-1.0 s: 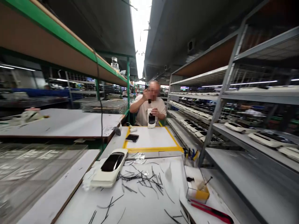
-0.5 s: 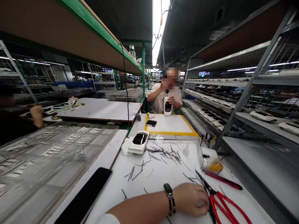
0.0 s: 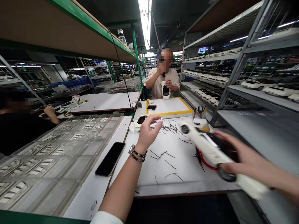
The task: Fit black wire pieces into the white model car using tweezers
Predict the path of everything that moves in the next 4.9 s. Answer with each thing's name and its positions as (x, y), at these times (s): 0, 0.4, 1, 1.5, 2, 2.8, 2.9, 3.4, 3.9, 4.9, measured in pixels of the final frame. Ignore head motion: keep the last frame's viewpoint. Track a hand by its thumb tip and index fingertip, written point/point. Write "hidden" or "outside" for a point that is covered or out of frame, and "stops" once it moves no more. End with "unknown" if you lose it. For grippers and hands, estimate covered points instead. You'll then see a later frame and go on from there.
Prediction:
white model car with black roof: (220, 159) (167, 158) (170, 157) (171, 157) (170, 157) (168, 152) (167, 152) (168, 155) (167, 152) (165, 142)
left hand: (162, 123)/(163, 120) (155, 152)/(153, 144) (153, 152)/(154, 149) (153, 151)/(154, 150) (151, 151)/(154, 151) (149, 146)/(151, 147) (150, 146)/(151, 144) (148, 158)/(151, 143) (147, 160)/(148, 140) (156, 154)/(153, 137)
right hand: (204, 156)/(203, 134) (164, 157)/(165, 135) (168, 140)/(168, 141) (168, 139)/(169, 141) (169, 138)/(168, 139) (168, 131)/(170, 131) (170, 137)/(167, 132) (172, 140)/(166, 134) (168, 143)/(171, 135) (180, 141)/(167, 135)

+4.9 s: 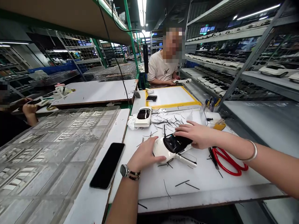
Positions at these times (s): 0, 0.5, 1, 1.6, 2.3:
white model car with black roof: (174, 146) (176, 144) (174, 152) stops
black tweezers: (214, 158) (211, 160) (215, 164) (211, 161) (189, 169)
left hand: (165, 161)/(159, 139) (167, 166)/(160, 141) (165, 164)/(159, 146) (167, 161)/(159, 148) (167, 163)/(159, 146)
right hand: (193, 144)/(176, 137) (209, 153)/(210, 158) (213, 158)/(216, 161) (209, 162)/(203, 157) (191, 168)/(184, 164)

